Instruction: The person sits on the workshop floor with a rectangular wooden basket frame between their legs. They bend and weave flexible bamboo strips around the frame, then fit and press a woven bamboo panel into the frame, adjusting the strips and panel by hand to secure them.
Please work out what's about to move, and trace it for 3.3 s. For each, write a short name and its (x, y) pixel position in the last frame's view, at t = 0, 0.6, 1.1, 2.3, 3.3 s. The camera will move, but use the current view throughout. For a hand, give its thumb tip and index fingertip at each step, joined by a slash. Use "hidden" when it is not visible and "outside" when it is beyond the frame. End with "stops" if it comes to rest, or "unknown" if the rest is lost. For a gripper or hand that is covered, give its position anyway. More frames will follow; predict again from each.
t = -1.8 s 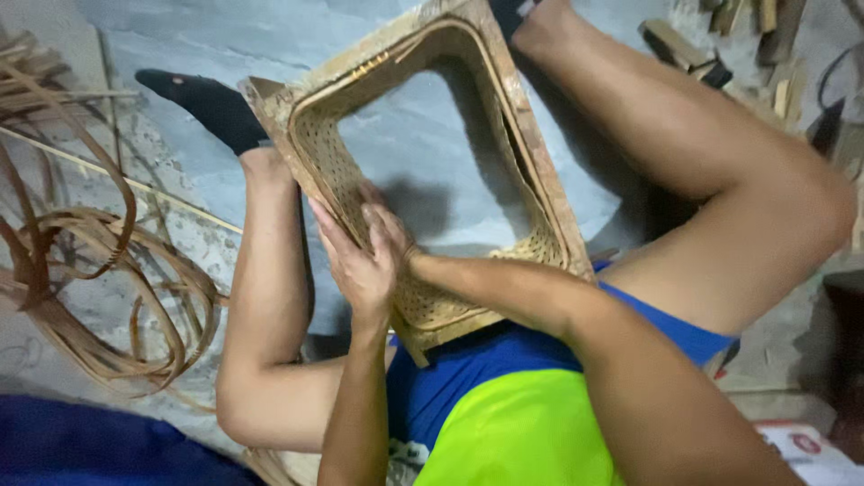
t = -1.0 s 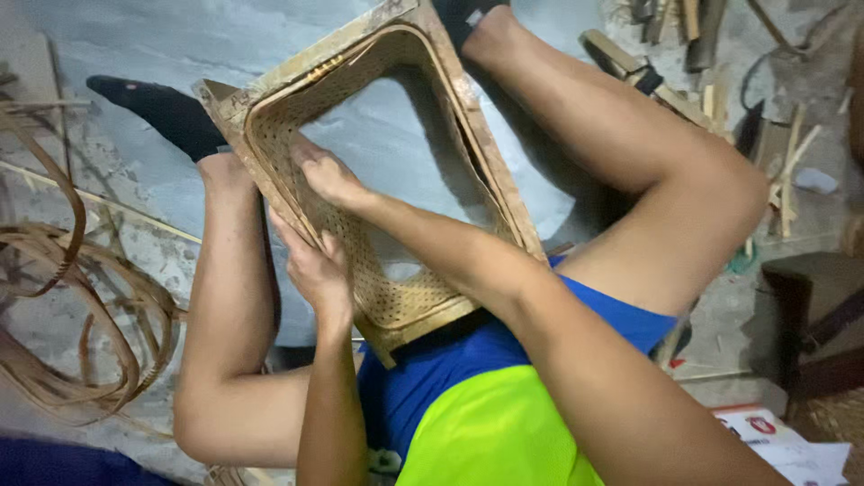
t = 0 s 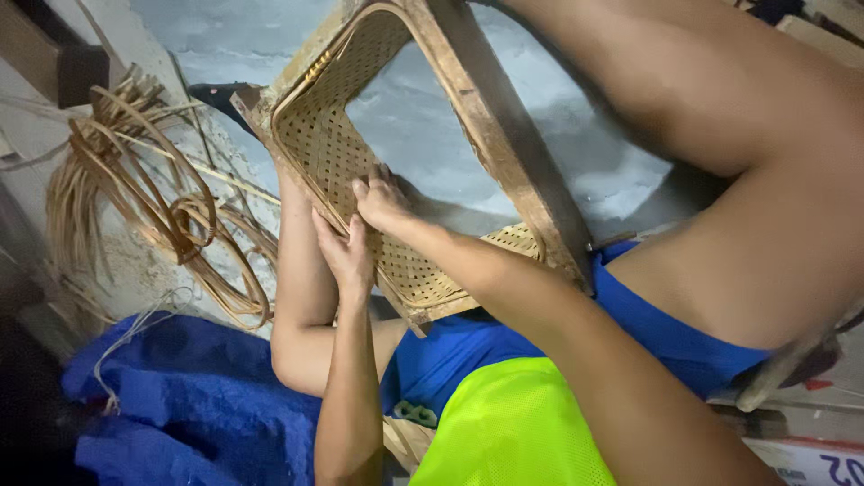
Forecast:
rectangular wooden frame with woven bamboo panel: (416, 162) (419, 151) (380, 101) (375, 162) (405, 89)
thin bent bamboo strip: hidden hidden hidden outside (404, 101)
left hand: (356, 216)/(318, 193) (354, 195)/(322, 172) (157, 84)/(114, 50) (301, 166)/(281, 136) (394, 136)/(382, 129)
right hand: (350, 169)/(372, 150) outside unknown

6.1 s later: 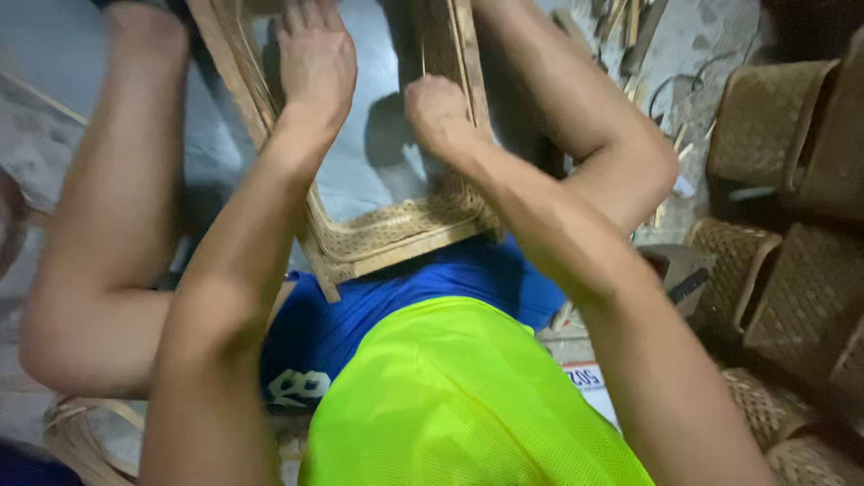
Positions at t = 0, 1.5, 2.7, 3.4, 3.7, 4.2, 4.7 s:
rectangular wooden frame with woven bamboo panel: (362, 108) (350, 109) (349, 134) (341, 130) (336, 128) (344, 124) (395, 109)
thin bent bamboo strip: (358, 108) (296, 147) (325, 144) (267, 120) (278, 125) (288, 113) (289, 86)
left hand: (341, 27)/outside (259, 185)/(262, 172) (274, 187)/(248, 129) (254, 164)/(231, 131) (240, 161)/(218, 151) (259, 139)/(240, 143) outside/(363, 3)
right hand: (411, 98)/(416, 101) (333, 155)/(334, 152) (321, 94)/(294, 59) (250, 141)/(240, 113) (262, 135)/(250, 108) (273, 127)/(255, 101) (283, 103)/(262, 76)

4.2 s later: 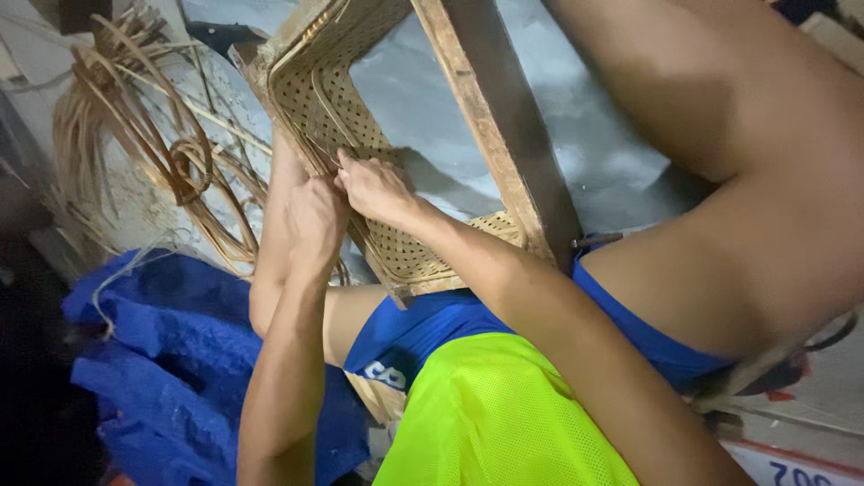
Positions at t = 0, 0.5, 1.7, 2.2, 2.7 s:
rectangular wooden frame with woven bamboo panel: (408, 142) (415, 133) (389, 103) (398, 130) (400, 136)
thin bent bamboo strip: (354, 146) (338, 129) (338, 129) (349, 140) (336, 146)
left hand: (336, 172)/(334, 173) (235, 95)/(290, 82) (323, 166)/(308, 129) (329, 176)/(308, 138) (337, 175)/(285, 150)
right hand: (332, 167)/(330, 141) (326, 150)/(324, 124) (350, 176)/(310, 126) (369, 186)/(329, 143) (348, 156)/(318, 126)

